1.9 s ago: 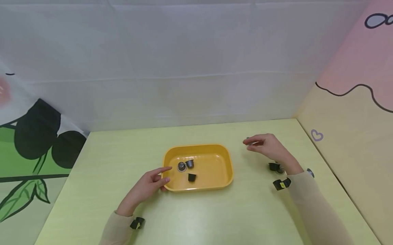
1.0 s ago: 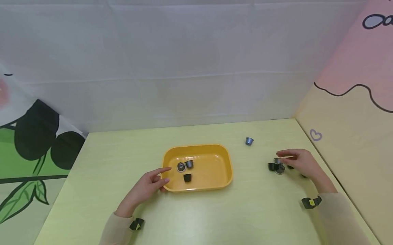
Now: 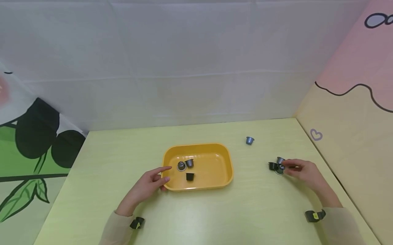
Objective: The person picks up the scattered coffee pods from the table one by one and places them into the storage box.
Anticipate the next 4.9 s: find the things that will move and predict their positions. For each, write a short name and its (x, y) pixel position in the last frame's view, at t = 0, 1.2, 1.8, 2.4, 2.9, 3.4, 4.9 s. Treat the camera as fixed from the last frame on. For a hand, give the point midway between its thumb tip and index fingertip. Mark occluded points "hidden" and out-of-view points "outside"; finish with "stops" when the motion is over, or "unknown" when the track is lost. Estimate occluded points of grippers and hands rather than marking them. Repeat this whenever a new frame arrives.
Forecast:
dark gray coffee pod: (280, 169) (280, 170) (274, 166) (260, 161) (239, 155) (222, 148) (188, 146)
right hand: (276, 167) (273, 168) (268, 164) (254, 160) (232, 155) (216, 148) (183, 146)

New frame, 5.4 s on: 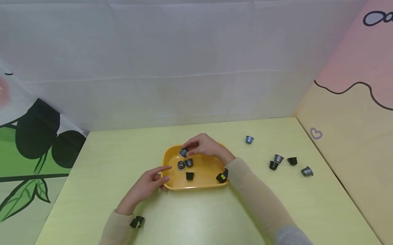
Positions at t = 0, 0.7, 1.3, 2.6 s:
right hand: (179, 152) (177, 157) (176, 156) (201, 139)

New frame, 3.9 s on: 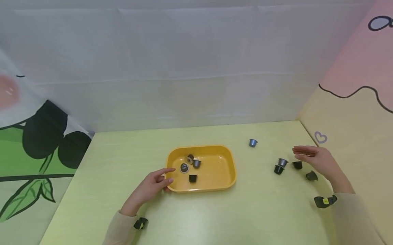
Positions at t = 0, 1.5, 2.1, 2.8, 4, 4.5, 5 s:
silver-gray coffee pod: (312, 176) (312, 175) (313, 174) (317, 168) (288, 160) (264, 160) (250, 153)
right hand: (288, 152) (303, 174) (305, 172) (308, 167) (279, 161) (258, 160) (242, 154)

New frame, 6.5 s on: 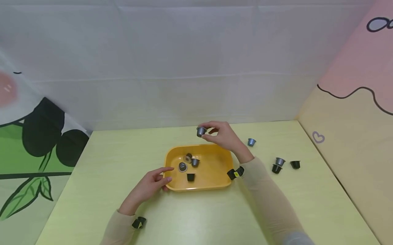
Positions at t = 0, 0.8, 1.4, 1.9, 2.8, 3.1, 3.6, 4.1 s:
silver-gray coffee pod: (201, 131) (193, 144) (189, 159) (191, 163) (192, 170) stops
right hand: (195, 132) (187, 144) (184, 159) (185, 164) (185, 164) (184, 159) (184, 149) (195, 142)

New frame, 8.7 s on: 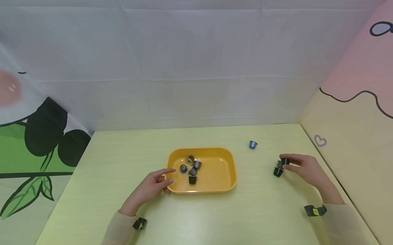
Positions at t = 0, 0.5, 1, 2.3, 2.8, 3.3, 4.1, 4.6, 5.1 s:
black coffee pod: (285, 161) (267, 160) (249, 160) (201, 149) (197, 146) (194, 149) (189, 160) (188, 165) (188, 165)
right hand: (274, 161) (258, 160) (241, 160) (192, 151) (189, 147) (186, 150) (182, 162) (182, 161) (182, 158)

